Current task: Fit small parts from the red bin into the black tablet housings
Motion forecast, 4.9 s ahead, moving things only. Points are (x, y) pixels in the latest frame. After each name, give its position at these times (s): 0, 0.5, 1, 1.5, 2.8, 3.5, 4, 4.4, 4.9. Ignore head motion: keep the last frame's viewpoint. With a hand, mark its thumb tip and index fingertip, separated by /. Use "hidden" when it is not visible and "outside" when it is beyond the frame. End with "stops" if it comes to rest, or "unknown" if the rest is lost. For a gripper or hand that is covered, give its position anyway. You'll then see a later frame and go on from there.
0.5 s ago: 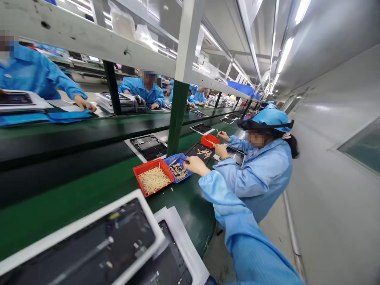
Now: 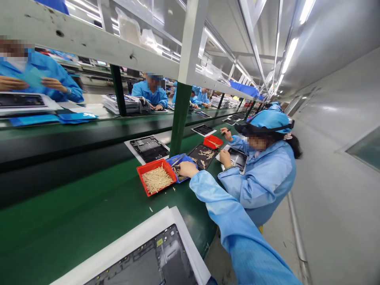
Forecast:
black tweezers: hidden hidden (168, 172) (166, 179) (169, 177) (163, 186) (167, 181) (164, 181) (160, 182)
small black flex part: hidden hidden (156, 182) (156, 182) (156, 184) (156, 182) (159, 178) (157, 171) (153, 176)
right hand: (177, 171)/(179, 167) (178, 166)/(181, 168) (157, 176)/(158, 180) (159, 179)/(156, 180) (160, 181)/(159, 183) (162, 184)/(155, 184) (162, 181)/(158, 182) unknown

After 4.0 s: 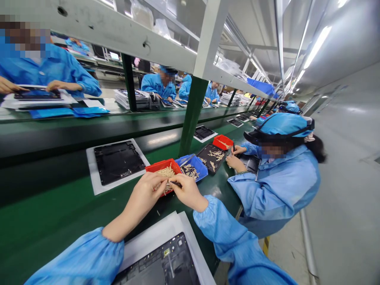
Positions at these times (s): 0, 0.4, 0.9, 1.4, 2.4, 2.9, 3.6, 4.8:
black tweezers: (176, 184) (173, 184) (169, 185) (160, 221) (143, 245) (127, 272) (123, 280) outside
small black flex part: (168, 180) (166, 171) (162, 178) (122, 246) outside outside outside hidden
left hand: (168, 181)/(170, 182) (165, 173)/(165, 176) (161, 186)/(165, 175) (112, 250)/(120, 240) outside outside outside outside

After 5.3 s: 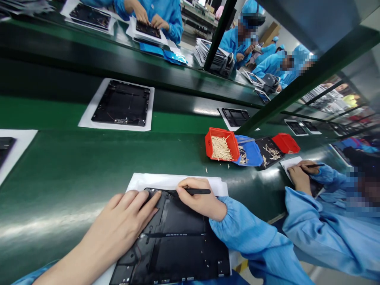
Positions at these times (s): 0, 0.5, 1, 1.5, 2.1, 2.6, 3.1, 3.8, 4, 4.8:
black tweezers: (194, 191) (192, 192) (192, 189) (192, 189) (191, 193) (193, 193) (192, 203) (198, 191) (197, 191) (196, 196)
left hand: (151, 209)/(159, 193) (142, 215)/(165, 200) (145, 212)/(165, 196) (148, 212)/(167, 194) (150, 210)/(166, 193) (151, 210)/(166, 194) (153, 210)/(170, 193) (153, 211)/(170, 194) (153, 210)/(169, 194) (152, 210)/(172, 193)
right hand: (178, 189)/(176, 194) (176, 192)/(173, 195) (178, 188)/(174, 192) (178, 187)/(175, 192) (177, 191)/(175, 196) (178, 190)/(174, 195) (178, 199)/(173, 201) (182, 189)/(178, 194) stops

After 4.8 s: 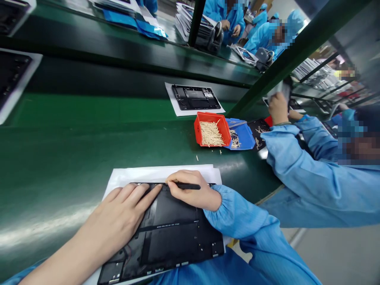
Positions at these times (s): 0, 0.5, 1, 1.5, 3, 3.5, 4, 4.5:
black tweezers: (185, 186) (186, 188) (186, 192) (189, 192) (181, 193) (175, 191) stops
left hand: (140, 205)/(160, 185) (141, 204)/(161, 185) (143, 204)/(156, 187) (143, 204)/(155, 188) (143, 200)/(148, 182) (145, 187)/(152, 182) stops
right hand: (169, 183)/(166, 187) (172, 184)/(170, 189) (169, 190)/(165, 191) (172, 188)/(170, 191) (164, 192)/(160, 193) (156, 191)/(154, 192) stops

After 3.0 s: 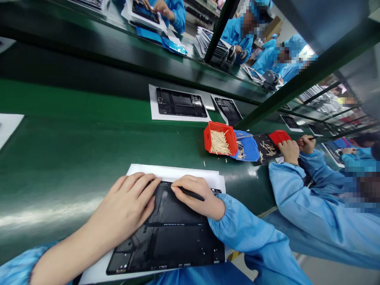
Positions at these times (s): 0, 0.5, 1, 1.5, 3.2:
left hand: (154, 196)/(160, 180) (157, 184)/(163, 181) stops
right hand: (175, 190)/(170, 191) (169, 188)/(165, 190) (170, 189)/(168, 190) (170, 189)/(167, 191) (254, 145)/(250, 145)

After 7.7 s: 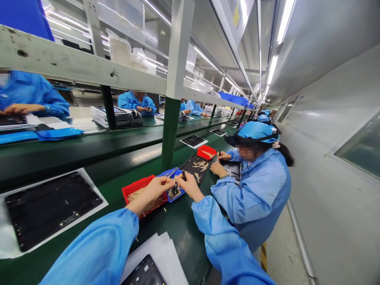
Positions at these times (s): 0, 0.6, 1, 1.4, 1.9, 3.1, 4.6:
black tweezers: (184, 177) (179, 181) (169, 186) (151, 205) (152, 205) (160, 196) (140, 210)
small black flex part: (175, 183) (161, 184) (148, 193) (144, 199) (142, 200) (143, 195) (124, 208)
left hand: (175, 181)/(173, 182) (161, 183)/(160, 188) (151, 196)/(148, 202) (147, 202)/(146, 205) (143, 202)/(143, 199) (142, 202)/(143, 198) (125, 213)/(128, 210)
right hand: (176, 176)/(178, 183) (173, 180)/(178, 185) (164, 187)/(162, 185) (148, 203)/(144, 204) (148, 203)/(142, 201) (151, 196)/(149, 200) (129, 212)/(121, 215)

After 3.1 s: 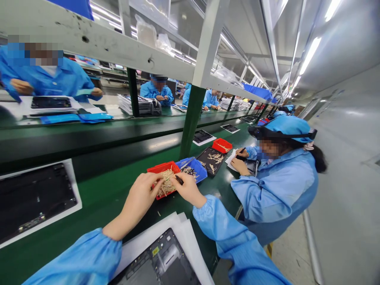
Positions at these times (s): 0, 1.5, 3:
black tweezers: (179, 180) (164, 189) (122, 254)
small black flex part: (165, 177) (151, 185) outside
left hand: (164, 182)/(165, 180) (153, 189)/(154, 187) outside/(79, 281)
right hand: (171, 179)/(170, 182) (155, 189)/(149, 190) (81, 283)/(86, 283)

